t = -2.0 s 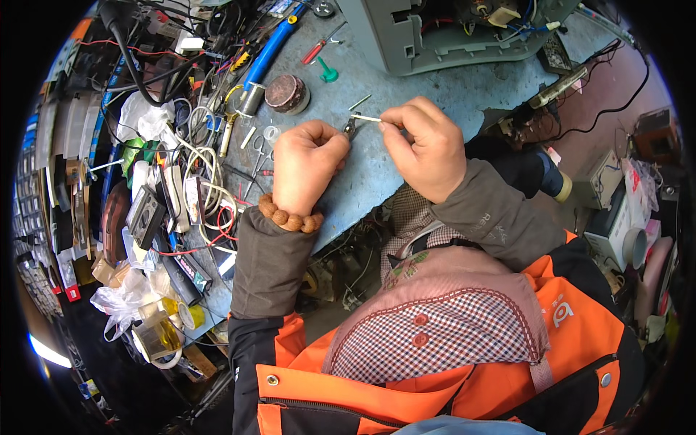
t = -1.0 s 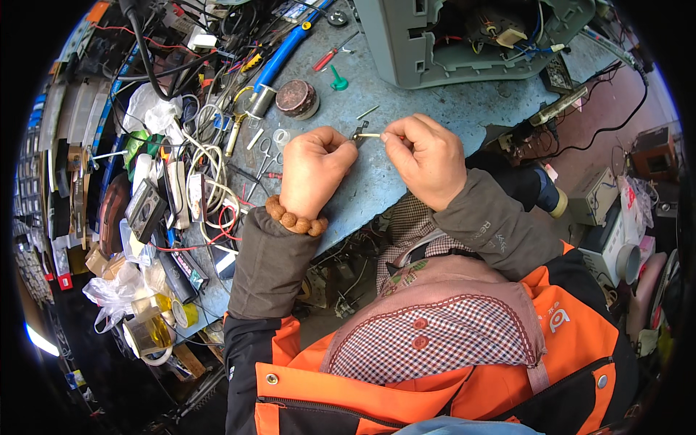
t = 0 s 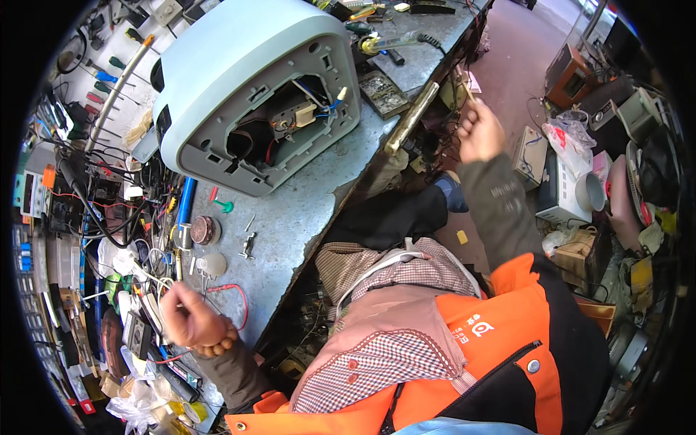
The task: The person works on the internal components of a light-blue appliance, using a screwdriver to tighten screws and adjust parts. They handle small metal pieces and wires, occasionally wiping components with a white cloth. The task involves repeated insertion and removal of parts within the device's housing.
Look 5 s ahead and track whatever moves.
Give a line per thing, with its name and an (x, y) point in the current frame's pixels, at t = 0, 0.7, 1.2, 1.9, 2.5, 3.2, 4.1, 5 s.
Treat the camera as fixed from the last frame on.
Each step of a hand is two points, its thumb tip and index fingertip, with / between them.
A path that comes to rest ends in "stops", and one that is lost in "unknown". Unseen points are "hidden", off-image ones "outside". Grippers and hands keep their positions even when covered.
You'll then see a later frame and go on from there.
small translucent plastic bottle: (213, 264) (213, 264) (217, 255) (217, 261) (226, 259) (230, 261) (227, 260) (240, 253)
green nozzle cap: (225, 206) (225, 206) (225, 206) (229, 207) (210, 250) (223, 242) (223, 238) (230, 236)
left hand: (179, 285)/(177, 282) (210, 316)/(187, 313) (229, 253)/(216, 251) (230, 259)/(208, 251) (239, 262)/(222, 247) (243, 264)/(220, 250) (241, 268)/(216, 250) (247, 269)/(220, 246)
right hand: (478, 99)/(468, 103) (431, 160)/(431, 151) (243, 220)/(229, 191) (237, 213)/(236, 199) (222, 254)/(211, 246) (230, 253)/(223, 240) (227, 253)/(222, 242) (232, 255)/(229, 245)

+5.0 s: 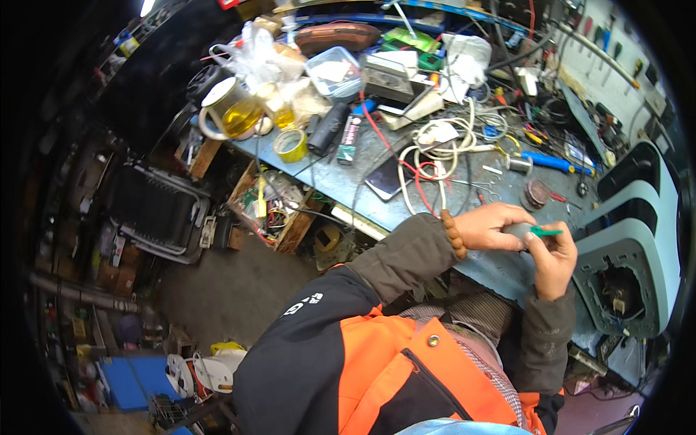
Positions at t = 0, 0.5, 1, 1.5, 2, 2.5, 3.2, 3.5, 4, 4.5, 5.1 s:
small translucent plastic bottle: (518, 234) (499, 229) (496, 208) (467, 153) (353, 137) (354, 131) (374, 136) stops
green nozzle cap: (541, 232) (523, 235) (512, 207) (462, 129) (345, 105) (352, 107) (369, 123) stops
left hand: (517, 253)/(533, 220) (504, 247)/(524, 225) (504, 220)/(512, 199) (452, 126)/(444, 122) (349, 101)/(334, 110) (352, 107)/(340, 110) (292, 166)/(288, 160) (314, 164)/(310, 157) (408, 161)/(409, 151) (399, 177)/(400, 169) (410, 188)/(415, 181)
right hand: (527, 236)/(538, 235) (514, 237)/(523, 237) (514, 253)/(536, 228) (549, 280)/(555, 277) (543, 282)/(550, 277) (556, 412)/(564, 416) (635, 309)/(636, 315) (638, 311)/(639, 314) (635, 306)/(637, 307) (635, 306)/(635, 306) unknown

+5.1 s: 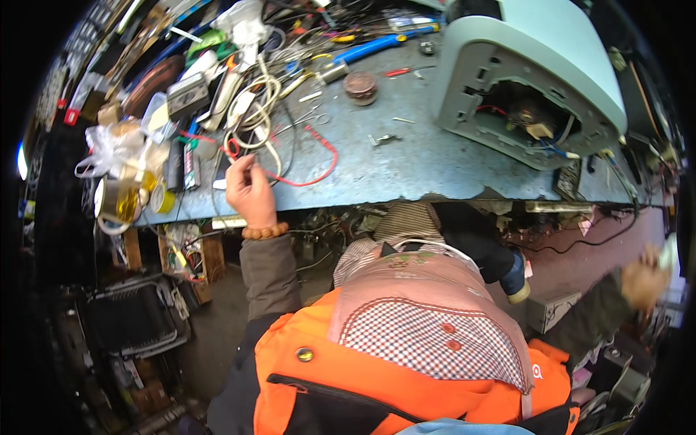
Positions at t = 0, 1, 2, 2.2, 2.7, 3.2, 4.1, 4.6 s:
white wiping cloth: (667, 256) (351, 165) (364, 214) (359, 210) (360, 208) (373, 198) (380, 176) (352, 179)
left hand: (254, 165)/(252, 157) (258, 165)/(259, 158) (351, 213)/(358, 205) (353, 213)/(354, 207) (352, 215)/(351, 213) (343, 216)/(334, 209) (331, 209)/(320, 185) (263, 162)/(260, 158)
right hand: (655, 258)/(651, 258) (370, 177)/(353, 169) (376, 207)/(368, 200) (373, 210)/(368, 199) (380, 205)/(372, 208) (398, 190)/(389, 195) (385, 184)/(381, 176) (355, 192)/(363, 193)

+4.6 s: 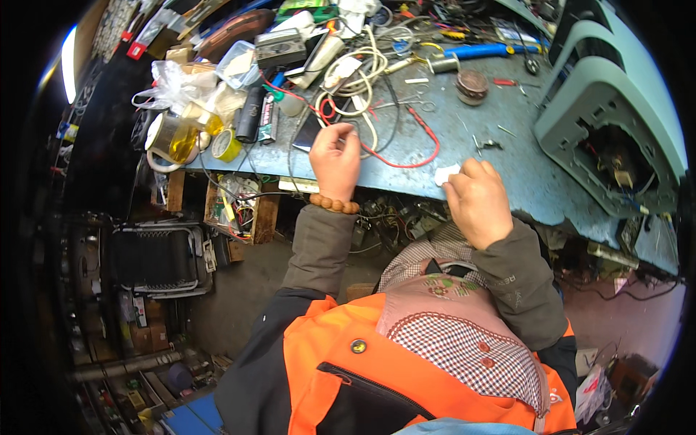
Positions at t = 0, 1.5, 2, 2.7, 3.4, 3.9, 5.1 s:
white wiping cloth: (447, 175) (422, 177) (422, 216) (460, 217) (466, 191) (426, 183) (492, 221)
left hand: (352, 133)/(350, 128) (351, 132)/(350, 128) (348, 132)/(346, 128) (455, 230)/(462, 206) (379, 137)/(376, 132) (367, 135)/(365, 132) (345, 117)/(340, 112)
right hand: (447, 189)/(454, 192) (436, 180)/(434, 177) (436, 213)/(433, 211) (469, 214)/(462, 212) (474, 197)/(475, 195) (440, 192)/(436, 190) (495, 232)/(497, 226)

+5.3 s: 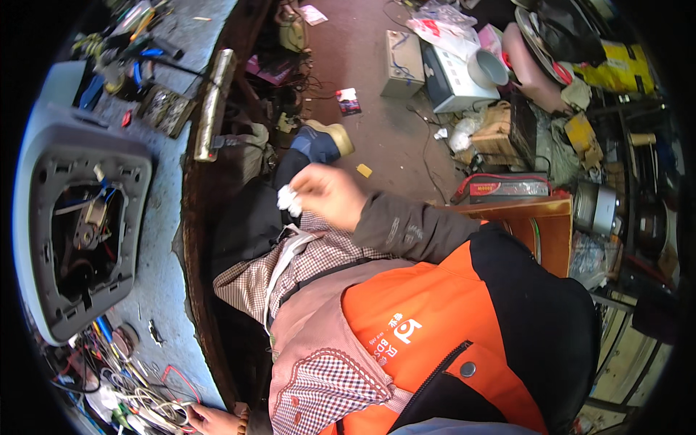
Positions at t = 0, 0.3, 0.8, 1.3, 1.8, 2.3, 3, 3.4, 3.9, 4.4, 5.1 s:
white wiping cloth: (289, 200) (365, 171) hidden hidden hidden hidden hidden hidden hidden hidden hidden
long thin screw: (160, 346) (160, 346) (160, 346) (160, 346) (160, 346) (162, 343) (164, 342) (165, 341) (156, 351) (161, 351) (175, 371)
left hand: (188, 404)/(187, 405) (181, 402)/(179, 404) (187, 413)/(179, 413) (117, 373)/(108, 368) (154, 343)/(145, 331) (175, 345)/(165, 337) (173, 342)/(164, 334) (169, 337)/(162, 332) (164, 347)/(161, 346) (168, 347)/(164, 344) (167, 336)/(158, 330)
right hand: (295, 203)/(291, 192) (363, 173)/(364, 168) (417, 136)/(416, 143) (376, 145)/(375, 145) (227, 242)/(214, 240) (152, 301)/(147, 299) (152, 300)/(148, 298) (162, 306)/(152, 303) (166, 319)/(155, 324) (170, 321)/(153, 324) (159, 326)/(142, 333)

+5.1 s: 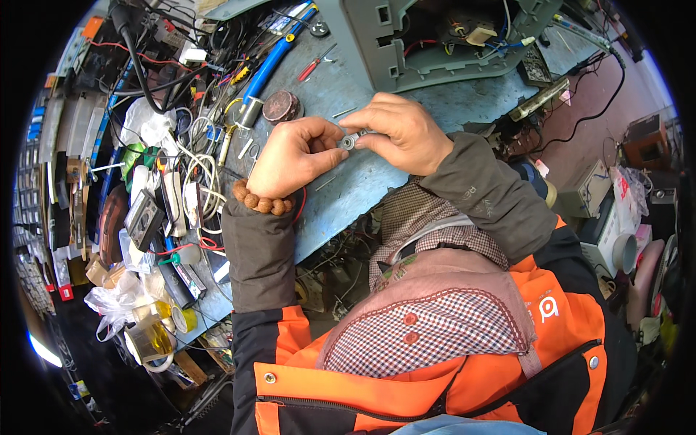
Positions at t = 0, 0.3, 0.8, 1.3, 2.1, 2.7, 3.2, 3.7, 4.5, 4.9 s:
small metal bearing bracket: (349, 141) (349, 138) (356, 124) (353, 135) (417, 93) (474, 46) (462, 34) stops
long thin screw: (325, 183) (325, 183) (340, 188) hidden hidden (345, 118) stops
left hand: (344, 156)/(339, 142) (339, 155)/(332, 143) (331, 197)/(327, 189) (349, 152)/(343, 142) (397, 113)/(396, 104) (432, 46)/(431, 23) (431, 46)/(432, 30) (439, 49)/(436, 34) stops
right hand: (362, 143)/(345, 124) (360, 136)/(347, 118) (369, 125)/(358, 106) (368, 135)/(358, 122) (406, 111)/(413, 92) (459, 57)/(471, 49) (446, 47)/(464, 38) stops

